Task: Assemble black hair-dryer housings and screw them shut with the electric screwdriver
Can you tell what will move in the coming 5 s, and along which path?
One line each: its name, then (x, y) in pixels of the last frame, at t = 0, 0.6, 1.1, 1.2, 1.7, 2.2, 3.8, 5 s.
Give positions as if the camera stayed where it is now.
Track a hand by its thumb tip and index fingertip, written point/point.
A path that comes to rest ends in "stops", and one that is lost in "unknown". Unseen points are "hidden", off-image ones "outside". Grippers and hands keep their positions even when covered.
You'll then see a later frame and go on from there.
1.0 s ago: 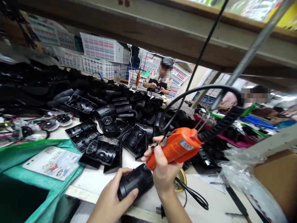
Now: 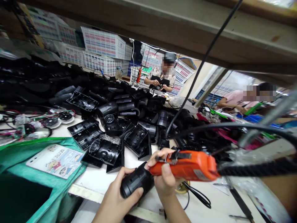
orange electric screwdriver: (185, 167) (181, 198) (176, 181) (178, 170) (224, 190) (202, 169) (184, 191) (172, 121)
black cylindrical housing with power cord: (137, 181) (133, 182) (131, 184) (132, 184) (139, 182) (139, 183) (138, 179) (133, 222)
left hand: (140, 187)/(135, 176) (141, 189)/(136, 177) (140, 185)/(136, 177) (141, 183)/(136, 177) (138, 180)/(133, 175) (136, 180)/(131, 176) (138, 177)/(134, 175) outside/(126, 201)
right hand: (165, 166)/(161, 156) (152, 196)/(146, 179) (154, 186)/(146, 170) (159, 177)/(150, 165) (197, 182)/(186, 174) (178, 172)/(171, 170) (160, 193)/(153, 181) (169, 154)/(170, 141)

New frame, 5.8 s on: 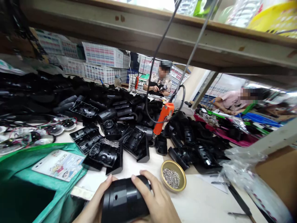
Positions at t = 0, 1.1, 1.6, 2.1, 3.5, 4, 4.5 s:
black cylindrical housing with power cord: (126, 198) hidden hidden (126, 180) (129, 178) (129, 175) (129, 175)
black U-shaped bracket: hidden hidden (246, 217) hidden (140, 179) stops
right hand: (129, 214)/(131, 178) (172, 192)/(161, 184) (239, 216)/(236, 214) unknown

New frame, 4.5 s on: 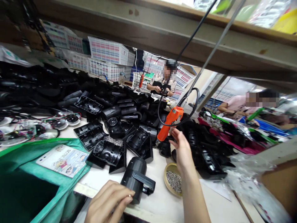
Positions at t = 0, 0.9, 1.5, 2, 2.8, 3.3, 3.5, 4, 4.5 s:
orange electric screwdriver: (170, 124) (194, 159) (195, 161) (194, 161) (186, 142) (170, 135) (157, 132) (155, 135) (242, 184)
black U-shaped bracket: (145, 182) hidden hidden hidden (145, 181) (143, 182) (147, 188) (147, 188) (148, 185)
left hand: (126, 196)/(132, 195) (127, 193)/(129, 193) (124, 192)/(128, 194) (125, 194)/(129, 197) (133, 199)/(128, 171) (133, 196)/(129, 171) (134, 196)/(129, 170) (132, 198)/(130, 172) (145, 199)/(143, 174)
right hand: (180, 131)/(171, 132) (158, 161)/(160, 154) (155, 165)/(159, 159) (157, 167)/(160, 160) (157, 144)/(160, 140) (142, 143)/(144, 140) (129, 148)/(132, 143) (128, 154)/(131, 148) (200, 175)/(203, 170)

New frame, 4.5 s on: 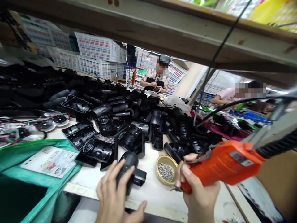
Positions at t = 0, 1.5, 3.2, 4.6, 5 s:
orange electric screwdriver: (220, 166) hidden (201, 181) (213, 175) (201, 160)
black cylindrical housing with power cord: (127, 172) (123, 173) (123, 173) (136, 178) (135, 177)
black U-shaped bracket: (139, 177) (134, 175) (134, 175) (131, 167) (130, 166)
left hand: (137, 190)/(133, 167) (131, 216)/(130, 211) (127, 215)/(130, 203) (130, 188)/(138, 169) (131, 189)/(138, 170)

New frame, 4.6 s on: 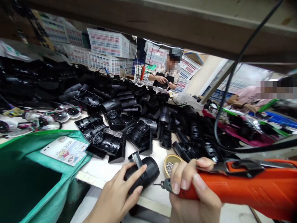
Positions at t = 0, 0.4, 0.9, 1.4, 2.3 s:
orange electric screwdriver: (241, 186) (226, 166) (218, 164) (203, 146) (208, 150)
black cylindrical housing with power cord: (143, 175) (142, 174) (142, 173) (140, 172) (127, 187)
black U-shaped bracket: (138, 163) (138, 162) (137, 161) (137, 160) (130, 175)
left hand: (137, 184)/(145, 166) (137, 185)/(145, 167) (139, 184)/(146, 166) (140, 184)/(146, 166) (124, 201)/(116, 169)
right hand: (197, 173)/(199, 163) (179, 158)/(183, 151) (176, 158)/(180, 149) (157, 147)/(161, 145) (177, 150)/(184, 142)

